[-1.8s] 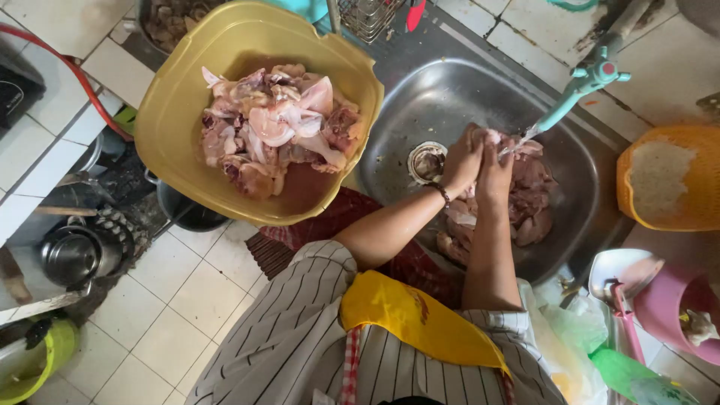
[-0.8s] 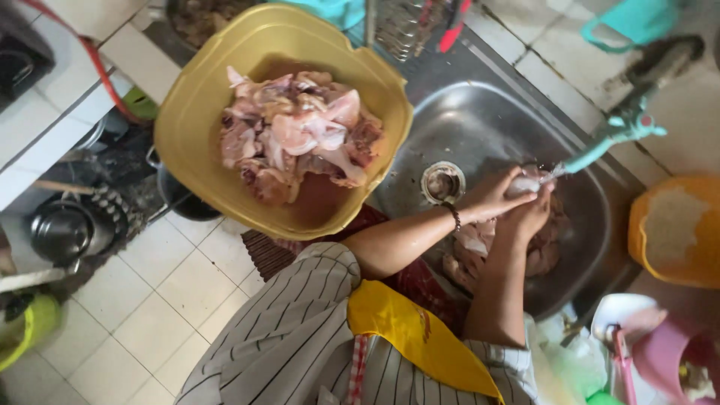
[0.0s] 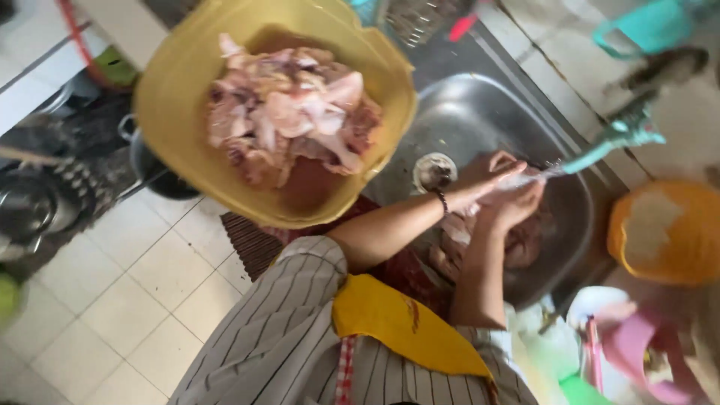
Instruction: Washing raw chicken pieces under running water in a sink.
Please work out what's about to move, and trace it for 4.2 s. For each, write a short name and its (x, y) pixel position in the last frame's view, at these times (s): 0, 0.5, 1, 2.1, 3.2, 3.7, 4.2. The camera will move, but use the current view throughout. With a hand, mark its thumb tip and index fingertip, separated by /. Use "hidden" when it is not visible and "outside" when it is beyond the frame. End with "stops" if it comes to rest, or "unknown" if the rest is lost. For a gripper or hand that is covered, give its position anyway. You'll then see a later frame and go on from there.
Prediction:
pale raw chicken piece: (513, 182) (512, 169) (506, 173) (493, 174) hidden hidden hidden
pink raw chicken chunk: hidden hidden hidden hidden (472, 167) (476, 158) (491, 183)
left hand: (523, 164)/(520, 166) (519, 182)/(507, 163) (508, 151)/(512, 156) (507, 141)/(510, 162) (371, 80)/(350, 13) (472, 137)/(480, 149) (504, 168)/(505, 174)
right hand: (540, 183)/(533, 172) (546, 167)/(530, 160) (537, 162)/(519, 156) (494, 162)/(503, 159) (455, 170)/(461, 169) (478, 154)/(480, 161) (520, 171)/(507, 173)

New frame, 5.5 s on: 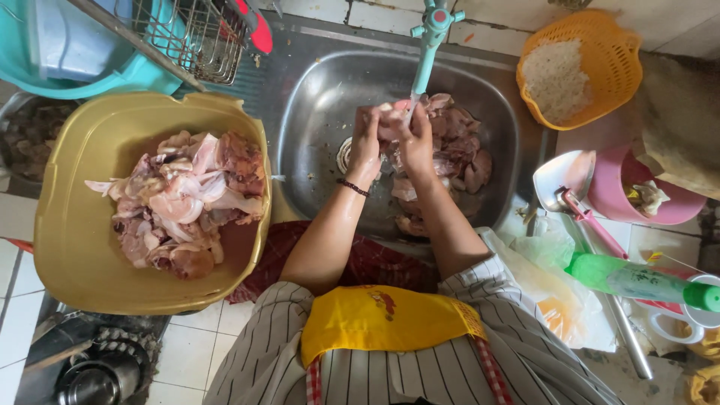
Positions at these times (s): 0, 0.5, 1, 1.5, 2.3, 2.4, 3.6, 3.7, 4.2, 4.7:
pink raw chicken chunk: (393, 118) (414, 124) (294, 91) (165, 245) stops
raw chicken piece with loose skin: hidden hidden hidden (406, 122) (412, 124) (404, 132) (405, 140) (402, 136) (401, 136) (394, 155)
left hand: (378, 101)/(380, 112) (422, 125)/(410, 119) (287, 101)/(300, 93) (329, 85)/(330, 66) (394, 102)/(399, 107) (389, 103)/(396, 109) (403, 136)/(397, 127) (400, 129)/(393, 123) (399, 141)/(399, 123) (402, 147)/(408, 146)
right hand: (393, 117)/(397, 106) (414, 106)/(418, 103) (411, 143)/(420, 113) (396, 130)/(403, 124) (428, 110)/(429, 103) (432, 105)/(424, 99) (423, 112)/(418, 116) (425, 111)/(419, 112) (401, 124)/(404, 128) (426, 112)/(422, 124)

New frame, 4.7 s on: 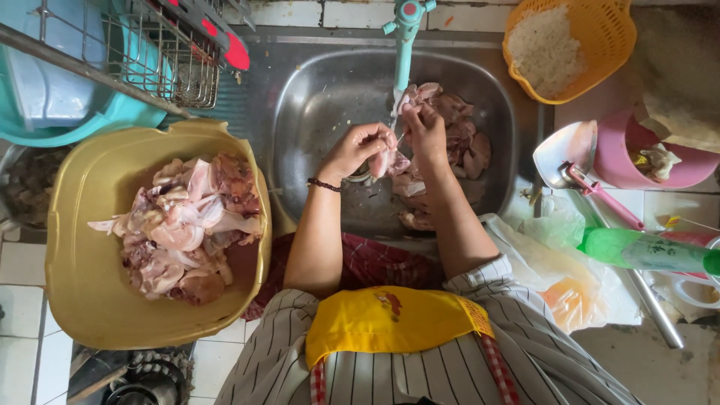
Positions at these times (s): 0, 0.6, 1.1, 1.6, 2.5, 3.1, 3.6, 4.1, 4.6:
raw chicken piece with loose skin: (381, 153) (382, 133) (379, 139) (384, 132) (381, 121) (377, 120) (379, 124) (372, 122) (148, 266)
left hand: (388, 144)/(394, 142) (364, 112)/(368, 122) (377, 117)/(379, 130) (375, 111)/(375, 125) (383, 124)/(378, 109) (378, 124)/(379, 109) (385, 120)/(387, 114) (366, 117)/(384, 96) (334, 97)/(337, 79)
right hand: (408, 106)/(406, 118) (398, 105)/(387, 104) (379, 113)/(385, 123) (398, 108)/(392, 120) (396, 104)/(392, 114) (400, 99)/(395, 110) (405, 97)/(395, 108) (409, 114)/(406, 109) (383, 130)/(371, 117)

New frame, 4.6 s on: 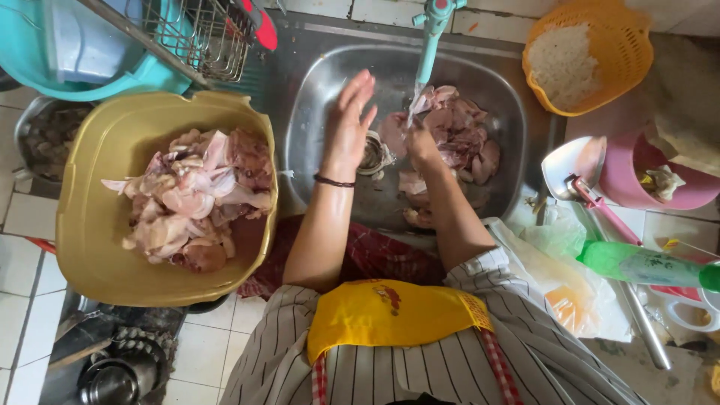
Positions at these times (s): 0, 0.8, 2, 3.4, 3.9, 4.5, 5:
plump pale raw chicken piece: (396, 130) (420, 132) (404, 143) (404, 144) (396, 141) (396, 134) (415, 138)
left hand: (365, 92)/(368, 75) (414, 115)/(412, 109) (397, 112)/(410, 119) (396, 109)/(401, 140) (379, 101)/(393, 132) (385, 97)/(404, 126) (407, 114)/(417, 127)
right hand: (403, 131)/(393, 116) (428, 100)/(422, 104) (404, 125)/(415, 123) (440, 106)/(435, 114) (403, 128)/(416, 124) (399, 121)/(405, 118) (425, 111)/(420, 125)

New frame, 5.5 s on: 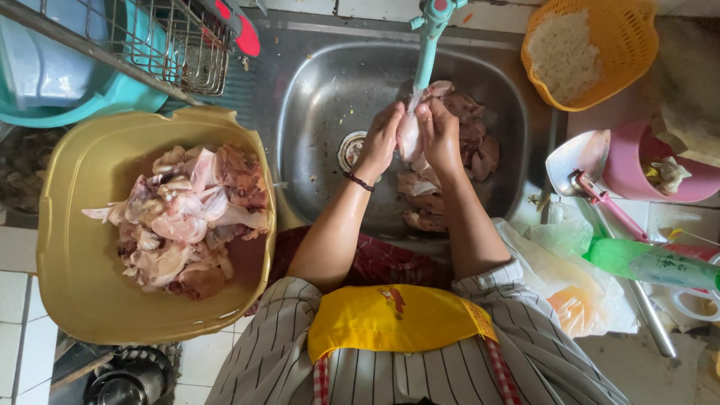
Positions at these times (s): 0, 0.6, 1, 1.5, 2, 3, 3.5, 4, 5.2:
plump pale raw chicken piece: (408, 135) (399, 131) (395, 131) (397, 134) (399, 130) (395, 125) (392, 119) (394, 118) (315, 64)
left hand: (401, 111)/(410, 130) (389, 101)/(396, 128) (379, 101)/(384, 127) (387, 101)/(392, 126) (381, 102)/(396, 122) (383, 102)/(391, 119) (374, 101)/(385, 108) (384, 100)/(394, 111) (287, 63)/(301, 39)
right hand: (420, 105)/(412, 119) (400, 113)/(405, 108) (402, 114)/(408, 117) (390, 123)/(395, 122) (421, 99)/(413, 109) (417, 94)/(401, 106) (424, 96)/(406, 105) (416, 95)/(411, 101) (434, 113)/(439, 92)

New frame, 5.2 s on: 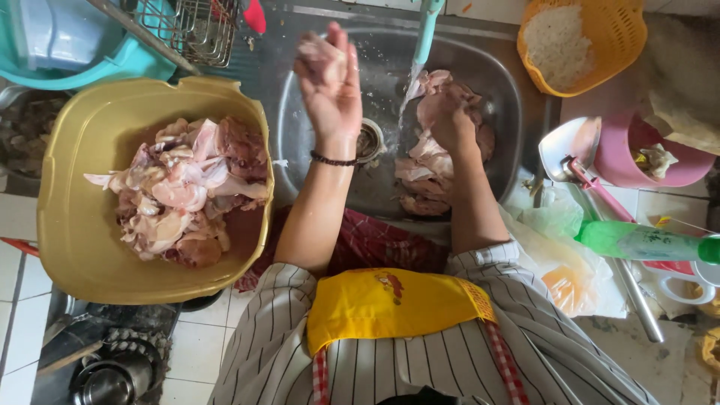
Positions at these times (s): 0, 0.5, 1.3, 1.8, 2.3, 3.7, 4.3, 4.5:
plump pale raw chicken piece: (323, 62) (166, 274) stops
tapered raw chicken piece: hidden (413, 111) (417, 105) (396, 133) (390, 134) (390, 130) (405, 106) (419, 107)
left hand: (296, 60)/(311, 36) (294, 46)/(302, 24) (411, 113)/(412, 110) (400, 110)/(402, 120) (403, 132)/(401, 127) (406, 134)/(401, 125) (410, 122)/(414, 92) (421, 134)/(417, 100)
right hand: (439, 114)/(445, 93) (406, 122)/(405, 117) (417, 93)/(411, 91) (408, 97)/(407, 111) (413, 97)/(405, 109) (418, 103)/(413, 110) (409, 105)/(407, 114) (422, 94)/(421, 109)

